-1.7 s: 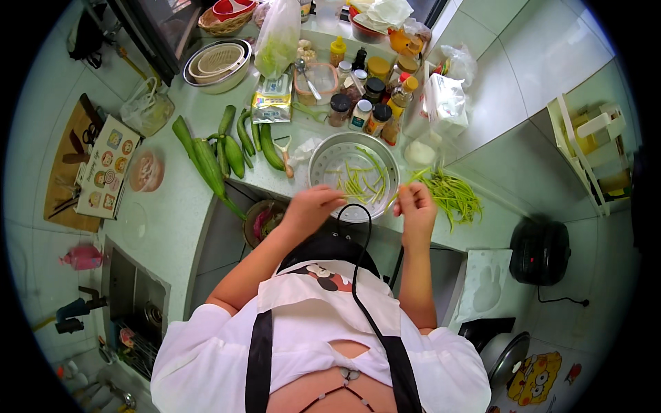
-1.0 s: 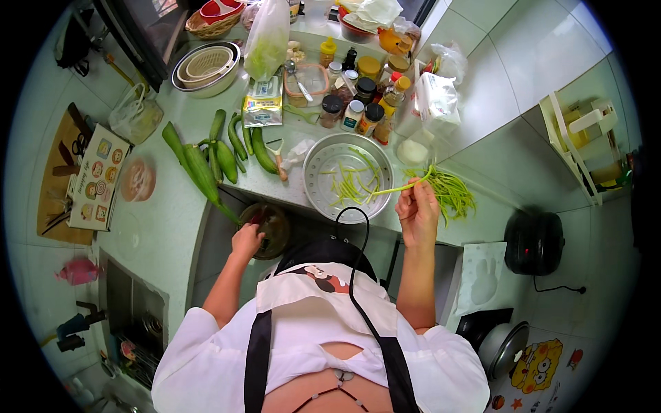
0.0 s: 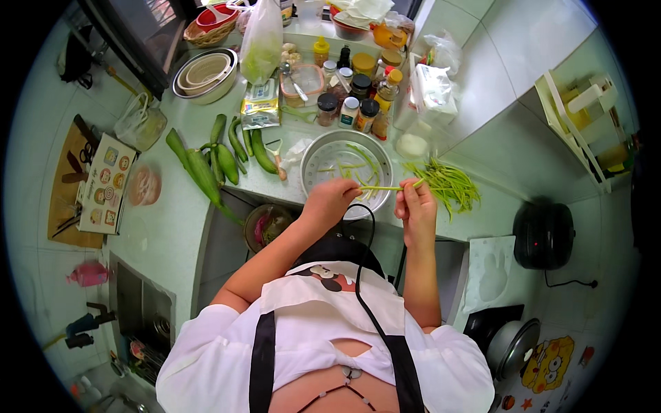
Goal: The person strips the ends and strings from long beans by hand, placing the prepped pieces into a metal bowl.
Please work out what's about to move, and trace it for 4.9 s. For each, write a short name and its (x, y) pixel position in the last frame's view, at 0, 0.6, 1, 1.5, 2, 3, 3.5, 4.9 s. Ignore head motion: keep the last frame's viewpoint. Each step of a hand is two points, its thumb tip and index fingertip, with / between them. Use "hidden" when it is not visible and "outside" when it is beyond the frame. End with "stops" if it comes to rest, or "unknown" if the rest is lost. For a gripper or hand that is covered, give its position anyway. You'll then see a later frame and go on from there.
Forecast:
long green bean: (388, 188) (349, 193) (356, 198) (375, 206) (372, 195) (371, 190) (366, 195) (364, 196)
left hand: (358, 194)/(356, 189) (327, 173)/(332, 173) (336, 178)/(347, 167) (354, 202)/(364, 188) (357, 190)/(355, 176) (352, 187)/(349, 191) (342, 185)/(348, 180) (339, 206)/(338, 202)
right hand: (408, 183)/(403, 182) (362, 197)/(359, 196) (377, 202)/(374, 198) (400, 198)/(390, 198) (393, 193)/(386, 191) (394, 192)/(385, 191) (388, 195)/(382, 188) (367, 192)/(370, 193)

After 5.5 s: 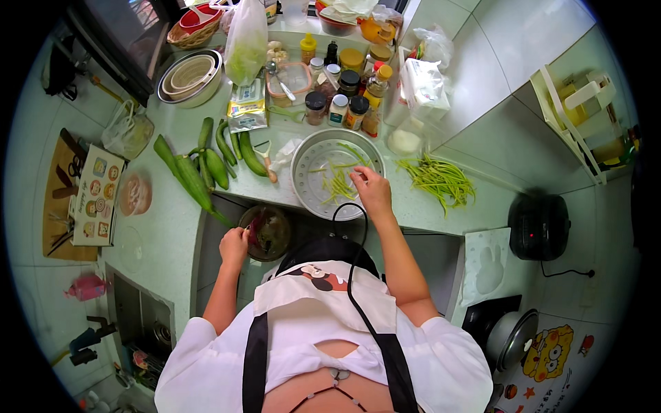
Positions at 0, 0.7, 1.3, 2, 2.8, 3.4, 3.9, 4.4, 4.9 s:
long green bean: hidden hidden (400, 168) (361, 187) (368, 189) (353, 204) (347, 194) stops
left hand: (248, 230)/(243, 232) (259, 219)/(256, 221) (296, 202)/(296, 196) (317, 194)/(317, 186) (334, 211)/(330, 209) (335, 186)/(341, 170) (331, 189)/(334, 167) (336, 194)/(337, 179) (333, 191)/(337, 187)
right hand: (354, 175)/(358, 171) (419, 175)/(421, 169) (430, 165)/(426, 161) (393, 194)/(392, 186) (374, 194)/(372, 188) (363, 208)/(361, 204) (357, 209)/(355, 206) stops

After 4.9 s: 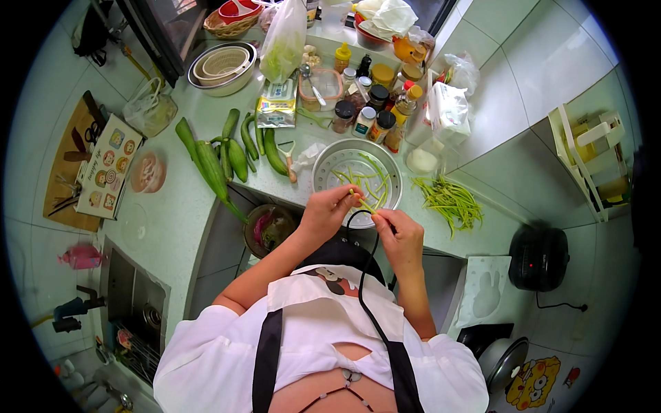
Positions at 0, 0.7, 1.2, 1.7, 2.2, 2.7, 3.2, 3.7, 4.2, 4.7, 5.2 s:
long green bean: (367, 206) (368, 205) (368, 208) (373, 207) (375, 206) (416, 178) (410, 198) (414, 200) (403, 202) (387, 205) (370, 197)
left hand: (356, 197)/(359, 194) (351, 194)/(354, 182) (361, 202)/(363, 180) (358, 204)/(361, 197) (363, 213)/(356, 210) (306, 218)/(300, 216) (266, 222)/(261, 222) (254, 223)/(249, 221) (344, 198)/(346, 188) (362, 211)/(365, 200) (343, 198)/(347, 192)
right hand: (376, 217)/(378, 213) (379, 219)/(383, 215) (376, 217)/(380, 213) (379, 214)/(384, 213) (381, 214)/(385, 211) (415, 190)/(410, 189) (405, 197)/(404, 192) (413, 199)/(409, 195) (402, 200)/(399, 197) (384, 204)/(384, 200) (387, 198)/(387, 201)

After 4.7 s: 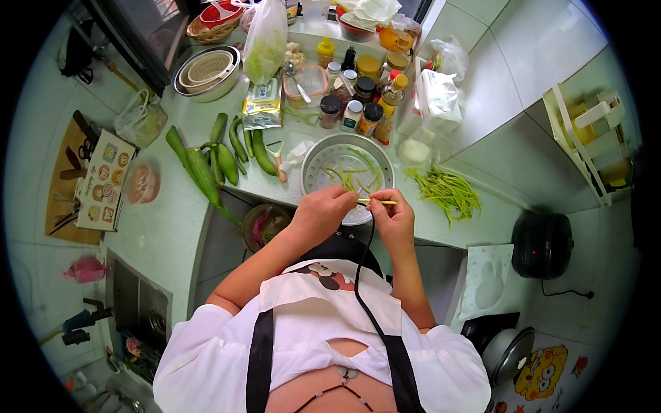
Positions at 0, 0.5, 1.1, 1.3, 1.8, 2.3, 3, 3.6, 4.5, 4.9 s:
long green bean: (376, 201) (359, 194) (349, 198) (349, 202) (349, 205) (347, 208) (344, 206) (361, 186) hidden hidden
left hand: (351, 208)/(353, 197) (331, 196)/(334, 190) (344, 198)/(346, 179) (346, 199)/(344, 183) (346, 200)/(341, 194) (343, 200)/(339, 198) (336, 205)/(333, 202) (266, 225)/(259, 229) (263, 221)/(260, 220) (286, 213)/(283, 213)
right hand: (373, 201)/(373, 196) (375, 194)/(376, 197) (353, 209)/(356, 212) (354, 211)/(358, 212) (354, 215)/(358, 216) (350, 217)/(354, 216) (349, 212)/(352, 213) (360, 191)/(366, 193) (413, 220)/(415, 216) (438, 194)/(443, 188)

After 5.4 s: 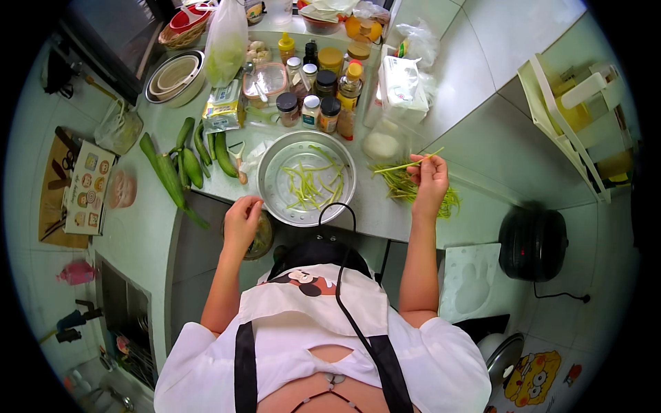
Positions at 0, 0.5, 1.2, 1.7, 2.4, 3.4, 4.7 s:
long green bean: (410, 164) (339, 182) (299, 193) (283, 200) (288, 200) (331, 183) (284, 205)
left hand: (259, 205)/(259, 203) (289, 194)/(288, 178) (262, 182)/(262, 175) (273, 195)/(277, 175) (274, 196)/(280, 186) (231, 234)/(233, 230) (262, 193)/(262, 187)
right hand: (425, 159)/(424, 157) (345, 184)/(345, 182) (315, 203)/(317, 199) (294, 208)/(298, 205) (296, 207)/(299, 203) (328, 186)/(329, 179) (297, 214)/(301, 209)

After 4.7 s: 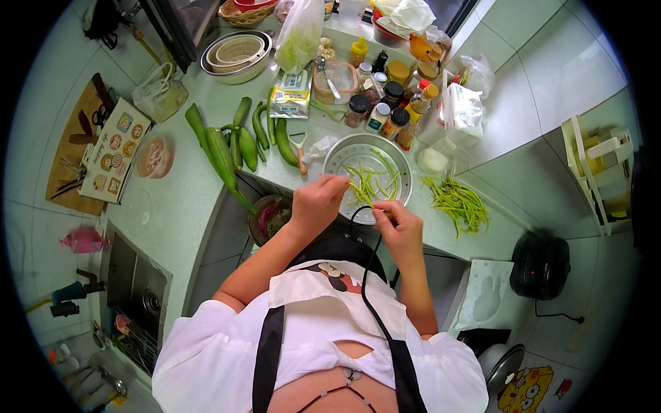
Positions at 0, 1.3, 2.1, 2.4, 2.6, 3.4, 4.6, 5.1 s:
long green bean: hidden hidden hidden hidden hidden (442, 173) (360, 193) (360, 200)
left hand: (344, 187)/(346, 181) (359, 207)/(353, 202) (255, 216)/(250, 209) (255, 204)/(250, 202) (270, 202)/(266, 202) (308, 193)/(306, 189) (334, 185)/(337, 174) (352, 196)/(350, 176)
right hand: (377, 210)/(379, 207) (372, 204)/(378, 204) (395, 202)/(397, 197) (425, 215)/(428, 211) (440, 211)/(445, 206) (464, 178)/(461, 170) (379, 207)/(381, 202) (371, 208)/(374, 203)

